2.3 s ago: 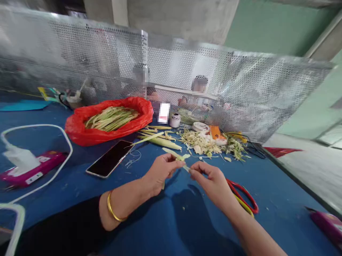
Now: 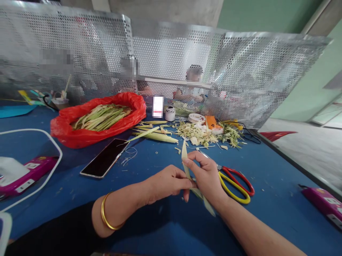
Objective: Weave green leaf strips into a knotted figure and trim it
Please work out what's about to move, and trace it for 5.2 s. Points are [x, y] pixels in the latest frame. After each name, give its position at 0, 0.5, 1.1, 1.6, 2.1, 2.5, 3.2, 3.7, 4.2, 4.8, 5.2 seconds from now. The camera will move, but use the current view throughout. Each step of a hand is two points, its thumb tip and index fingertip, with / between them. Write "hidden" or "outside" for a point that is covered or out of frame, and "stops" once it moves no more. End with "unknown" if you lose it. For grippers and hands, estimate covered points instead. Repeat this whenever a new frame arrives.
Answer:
woven green leaf strips: [190, 179] [184, 168] [181, 163] [181, 152] [178, 153] [178, 156] [176, 158] [176, 157] [175, 159] [174, 159] [178, 157]
left hand: [196, 186]/[190, 200] [187, 163]/[182, 171] [186, 158]/[182, 169] [189, 158]/[190, 156] [186, 156]/[185, 157] [186, 162]/[184, 162] [184, 160]/[178, 165] [181, 154]/[183, 159] [179, 166]/[181, 164] [179, 163]/[180, 165] [184, 164]/[185, 161]
right hand: [185, 159]/[187, 166] [184, 162]/[185, 168] [194, 153]/[190, 153] [181, 162]/[180, 169] [182, 167]/[185, 175] [187, 158]/[183, 157] [191, 157]/[188, 165] [190, 157]/[186, 162] [190, 160]/[185, 167] [193, 158]/[188, 165] [190, 157]/[185, 157]

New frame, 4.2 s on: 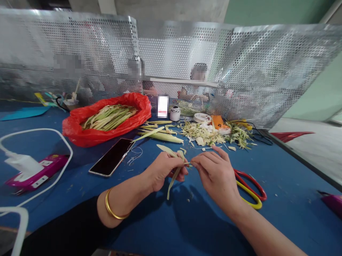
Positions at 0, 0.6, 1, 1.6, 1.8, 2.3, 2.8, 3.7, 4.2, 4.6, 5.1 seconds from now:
woven green leaf strips: [181, 159] [180, 160] [184, 158] [184, 157] [183, 156] [184, 156] [189, 163] [192, 173] [197, 178] [189, 152] [190, 155]
left hand: [185, 167]/[188, 165] [185, 163]/[186, 166] [191, 165]/[192, 162] [193, 162]/[190, 162] [193, 161]/[188, 166] [192, 156]/[184, 166] [195, 165]/[189, 170] [200, 175]/[197, 184] [199, 179]/[193, 194] [191, 154]/[192, 155] [194, 160]/[193, 157]
right hand: [197, 161]/[192, 167] [200, 159]/[194, 166] [197, 158]/[192, 157] [196, 159]/[192, 164] [193, 160]/[191, 165] [193, 160]/[194, 165] [192, 159]/[195, 165] [186, 163]/[188, 168] [190, 159]/[194, 165] [197, 163]/[195, 169] [183, 166]/[182, 173]

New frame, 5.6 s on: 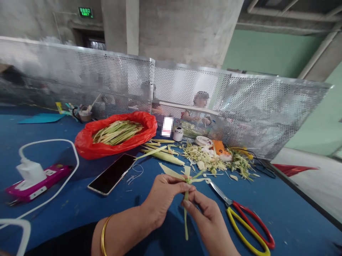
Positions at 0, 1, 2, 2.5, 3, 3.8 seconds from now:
woven green leaf strips: [188, 180] [191, 185] [197, 192] [186, 178] [190, 200] [185, 180]
left hand: [195, 188]/[193, 187] [194, 185]/[195, 183] [202, 195]/[203, 200] [195, 178]/[194, 187] [202, 223]/[200, 233] [186, 192]/[195, 180]
right hand: [184, 199]/[190, 213] [193, 188]/[193, 188] [191, 190]/[196, 200] [187, 190]/[189, 198] [185, 197]/[187, 203] [196, 197]/[189, 195]

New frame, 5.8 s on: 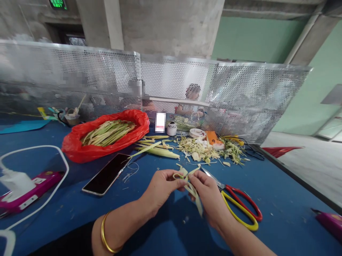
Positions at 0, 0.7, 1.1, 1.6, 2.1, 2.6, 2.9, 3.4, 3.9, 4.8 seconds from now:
woven green leaf strips: [184, 178] [176, 173] [183, 178] [184, 180] [183, 177] [178, 174] [179, 174] [181, 175] [183, 178] [191, 192]
left hand: [190, 182]/[188, 180] [182, 173]/[181, 167] [189, 184]/[191, 182] [189, 186]/[193, 187] [190, 182]/[187, 179] [182, 176]/[179, 175] [182, 177]/[180, 176] [183, 182]/[182, 181] [182, 183]/[185, 183] [187, 199]/[189, 206]
right hand: [187, 172]/[190, 183] [183, 184]/[177, 184] [189, 177]/[186, 182] [190, 177]/[192, 183] [186, 176]/[192, 184] [189, 181]/[184, 176] [187, 182]/[186, 182] [189, 173]/[191, 179] [189, 182]/[196, 188] [189, 176]/[193, 183]

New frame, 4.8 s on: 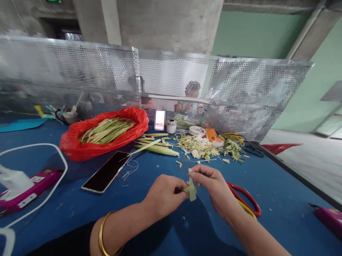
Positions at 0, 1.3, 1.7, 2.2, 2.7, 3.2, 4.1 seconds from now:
woven green leaf strips: [191, 188] [188, 187] [182, 178] [176, 170] [178, 168] [176, 167] [180, 174]
left hand: [186, 196]/[189, 202] [196, 195]/[195, 199] [190, 181]/[188, 186] [182, 169]/[181, 174] [186, 171]/[185, 174] [183, 170]/[182, 170] [189, 178]/[183, 178]
right hand: [189, 173]/[192, 180] [188, 168]/[187, 173] [187, 174]/[186, 178] [189, 171]/[189, 174] [180, 179]/[183, 192] [179, 192]/[183, 201] [186, 178]/[190, 185]

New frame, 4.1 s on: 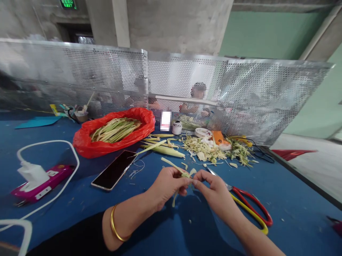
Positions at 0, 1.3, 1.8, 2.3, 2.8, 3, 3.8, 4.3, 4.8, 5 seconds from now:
woven green leaf strips: [186, 176] [188, 178] [188, 178] [185, 175] [187, 173] [189, 174] [187, 175] [190, 184] [193, 188] [190, 180]
left hand: [197, 180]/[190, 180] [195, 189]/[190, 183] [195, 184]/[191, 182] [193, 172]/[185, 177] [186, 168]/[190, 177] [190, 173]/[191, 178] [192, 171]/[188, 177] [198, 184]/[196, 191] [200, 187]/[197, 193] [194, 176]/[195, 181]
right hand: [193, 180]/[197, 188] [195, 179]/[199, 189] [197, 179]/[201, 188] [193, 180]/[192, 187] [197, 176]/[192, 178] [197, 176]/[192, 178] [193, 178]/[193, 187] [194, 175]/[197, 184] [196, 172]/[201, 182] [207, 165]/[205, 166]

